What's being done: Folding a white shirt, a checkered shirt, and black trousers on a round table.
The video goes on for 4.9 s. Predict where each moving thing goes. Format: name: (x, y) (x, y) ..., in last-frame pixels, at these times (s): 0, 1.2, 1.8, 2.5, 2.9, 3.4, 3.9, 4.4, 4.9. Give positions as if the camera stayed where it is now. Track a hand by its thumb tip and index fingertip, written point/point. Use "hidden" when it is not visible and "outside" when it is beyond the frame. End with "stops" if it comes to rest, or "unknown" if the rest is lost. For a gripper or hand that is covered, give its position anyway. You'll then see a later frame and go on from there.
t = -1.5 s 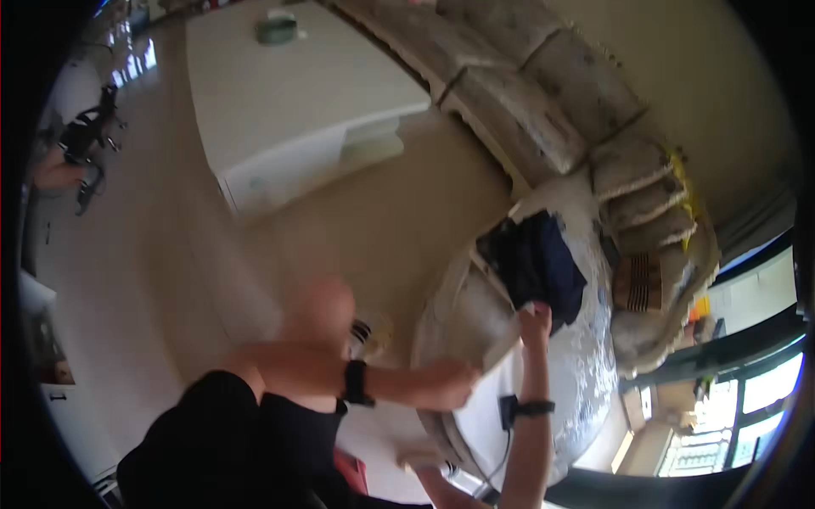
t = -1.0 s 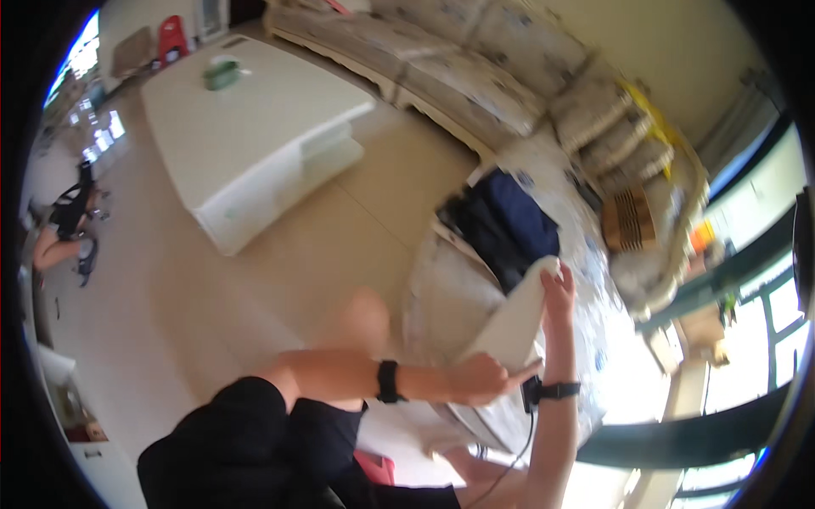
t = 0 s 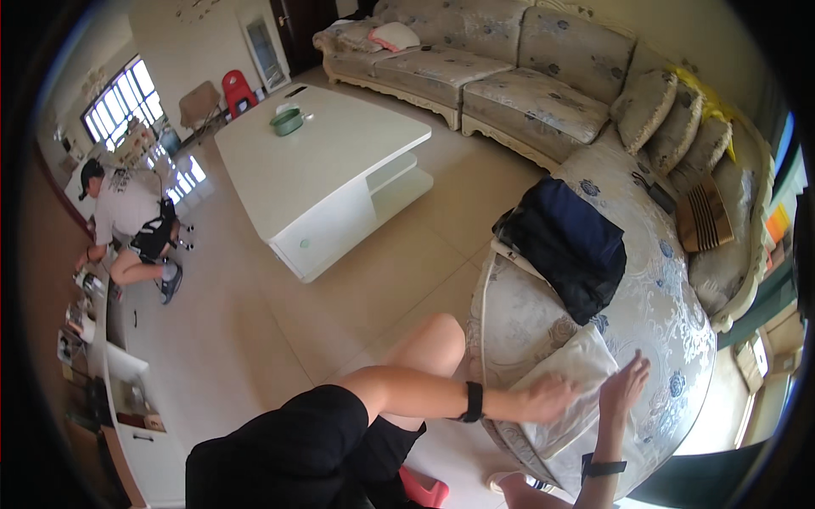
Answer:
plain white shirt: (570, 382) (580, 398) (573, 405) (576, 404) (561, 393) (565, 391) (570, 376) (573, 373) (558, 382)
left hand: (557, 405)/(573, 383) (575, 365)/(571, 357) (595, 355)/(613, 338) (573, 403)/(606, 392) (556, 369)/(545, 338) (567, 373)/(563, 346) (569, 330)/(576, 306) (563, 416)/(588, 388) (562, 371)/(553, 334)
right hand: (620, 374)/(639, 353) (554, 393)/(590, 383) (528, 354)/(555, 331) (542, 399)/(552, 378) (595, 410)/(616, 393) (604, 404)/(629, 409) (595, 422)/(617, 410) stops

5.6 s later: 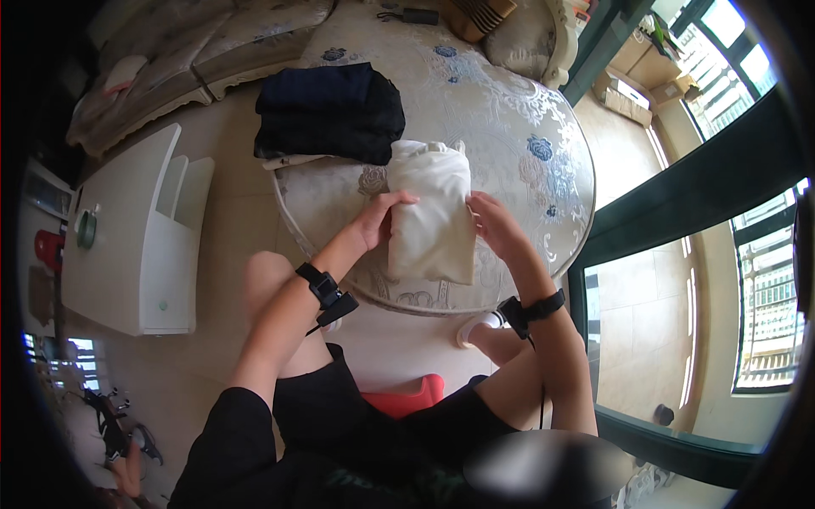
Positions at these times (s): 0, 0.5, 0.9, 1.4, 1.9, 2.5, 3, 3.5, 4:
plain white shirt: (430, 213) (425, 198) (521, 64) (298, 107) (300, 103) (331, 115) (341, 162) outside hidden
white patterned shorts: (290, 162) (290, 162) (290, 162) (290, 162) (290, 162) (299, 174) (308, 227) (308, 146) (318, 42)
black trousers: (334, 130) (334, 130) (334, 130) (334, 130) (334, 130) (362, 156) (376, 207) outside (470, 121)
navy blue garment: (316, 87) (316, 87) (316, 87) (316, 87) (318, 81) (321, 75) (332, 112) outside hidden
left hand: (416, 196)/(425, 198) (400, 177)/(415, 182) (371, 175)/(393, 173) (312, 208)/(329, 202) (238, 147)/(252, 161) (289, 110)/(296, 129) (301, 166)/(301, 171) outside (334, 196)/(341, 174)
right hand: (466, 199)/(459, 197) (442, 184)/(431, 184) (521, 68)/(537, 55) (329, 114)/(308, 95) (312, 121)/(323, 95) (359, 104)/(417, 104) (387, 145)/(398, 160) outside (520, 157)/(533, 170)

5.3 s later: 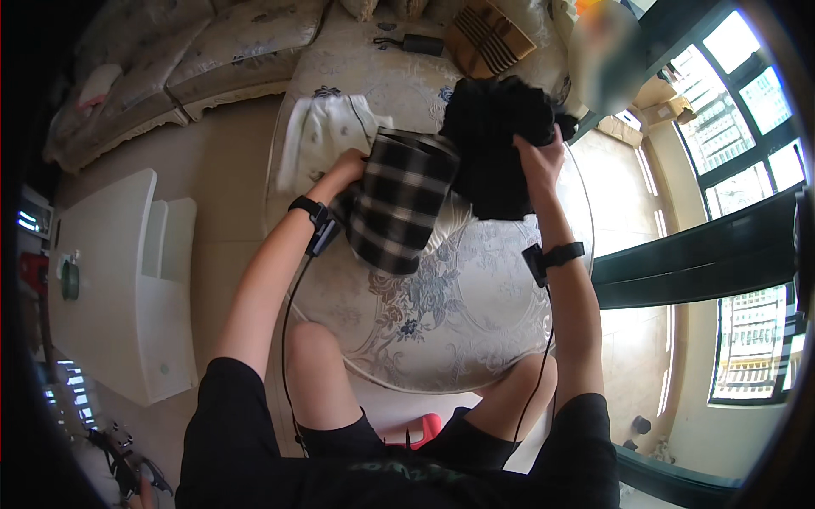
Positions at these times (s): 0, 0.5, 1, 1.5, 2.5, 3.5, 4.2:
white patterned shorts: (325, 134) (429, 155) (406, 171) (411, 111) (421, 178) (443, 313) (452, 308)
checkered shirt: (401, 197) (449, 261) (449, 258) (426, 197) (398, 195) stops
black trousers: (499, 143) (495, 145) (472, 153) (485, 120) (474, 147) stops
navy blue garment: hidden (529, 159) (526, 176) (540, 154) (526, 177) stops
left hand: (374, 167)/(368, 166) (449, 236)/(453, 180) (424, 226)/(436, 203) (392, 160)/(408, 152) (428, 223)/(434, 209) (434, 308)/(438, 293) (454, 267)/(459, 261)
right hand: (516, 140)/(531, 128) (513, 229)/(507, 195) (505, 205)/(507, 188) (507, 188)/(513, 170) (450, 261)/(466, 235) (473, 285)/(484, 277) (467, 298)/(471, 284)

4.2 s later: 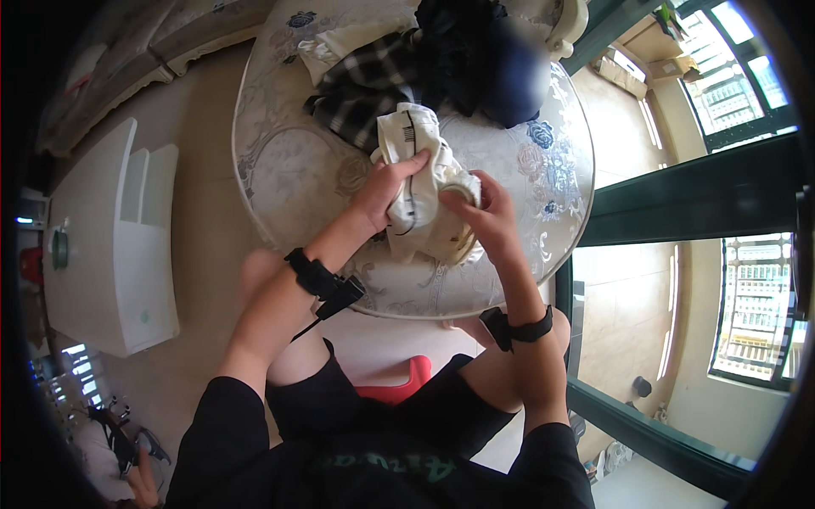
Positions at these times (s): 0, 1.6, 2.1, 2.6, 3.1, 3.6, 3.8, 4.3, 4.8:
white patterned shorts: (423, 191) (434, 221) (423, 219) (382, 283) (451, 256) (541, 269) (538, 307) (355, 217) (357, 211)
left hand: (428, 153)/(436, 149) (442, 216)/(442, 180) (422, 198)/(425, 179) (413, 258)/(425, 258) (424, 279)/(424, 276) (527, 373)/(514, 363) (512, 368)/(514, 350) (290, 219)/(293, 230) (279, 211)/(273, 214)
right hand: (446, 193)/(453, 180) (416, 232)/(419, 217) (406, 254)/(397, 204) (436, 264)/(422, 223) (567, 201)/(573, 189) (663, 237)/(659, 232) (695, 135)/(691, 128) (377, 126)/(371, 98) (520, 114)/(527, 104)

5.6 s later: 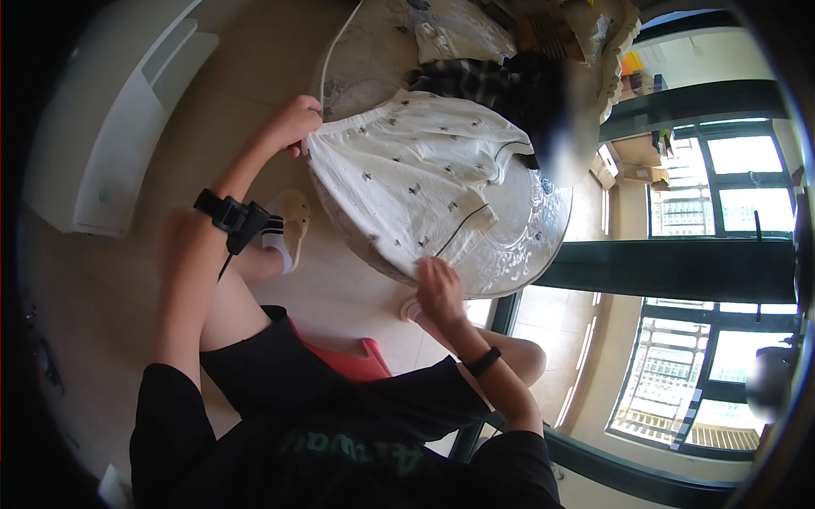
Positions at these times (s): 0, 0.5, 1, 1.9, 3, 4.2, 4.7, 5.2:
white patterned shorts: (410, 172) (377, 223) (392, 207) (411, 193) (443, 205) (462, 215) (455, 216) (447, 205)
left hand: (315, 123)/(321, 110) (269, 180)/(305, 199) (323, 132)/(286, 134) (362, 151)/(352, 160) (414, 195)/(397, 172) (475, 209)/(478, 175) (453, 199)/(439, 189) (447, 187)/(442, 176)
right hand: (427, 278)/(423, 261) (500, 319)/(488, 310) (475, 189)/(489, 183) (490, 200)/(497, 206) (435, 207)/(463, 186) (493, 224)/(498, 222) (456, 212)/(465, 219) (462, 204)/(457, 207)

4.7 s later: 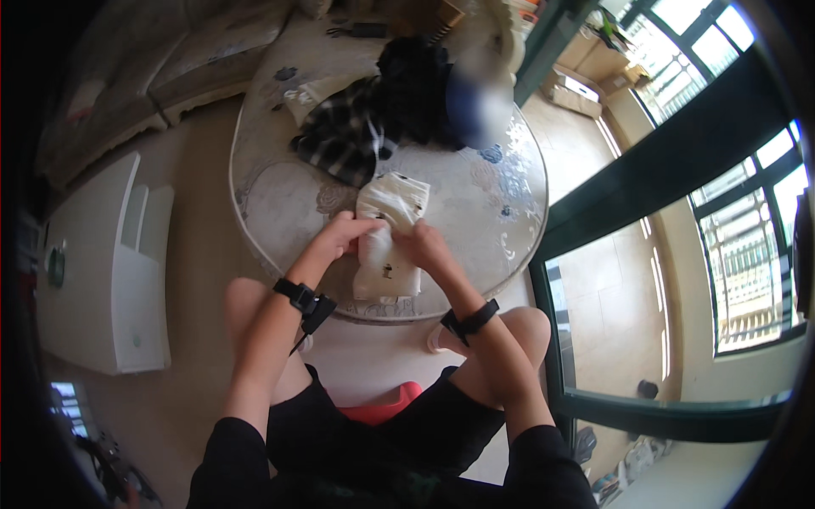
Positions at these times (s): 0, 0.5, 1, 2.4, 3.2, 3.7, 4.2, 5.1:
white patterned shorts: (390, 237) (365, 234) (229, 135) (268, 159) stops
checkered shirt: (344, 131) (344, 131) (344, 131) (337, 132) (362, 222) (359, 253) (414, 263) (407, 222)
left hand: (377, 223)/(369, 220) (353, 220)/(354, 210) (212, 131)/(227, 130) (342, 184)/(338, 181) (442, 392)/(429, 389) (325, 257)/(308, 226) (338, 254)/(340, 248) (290, 213)/(290, 214)
right hand: (390, 233)/(410, 233) (381, 224)/(389, 228) (368, 257)/(379, 248) (350, 291)/(341, 264) (358, 240)/(395, 209) (397, 255)/(391, 219) (500, 268)/(485, 222) (504, 269)/(529, 234)

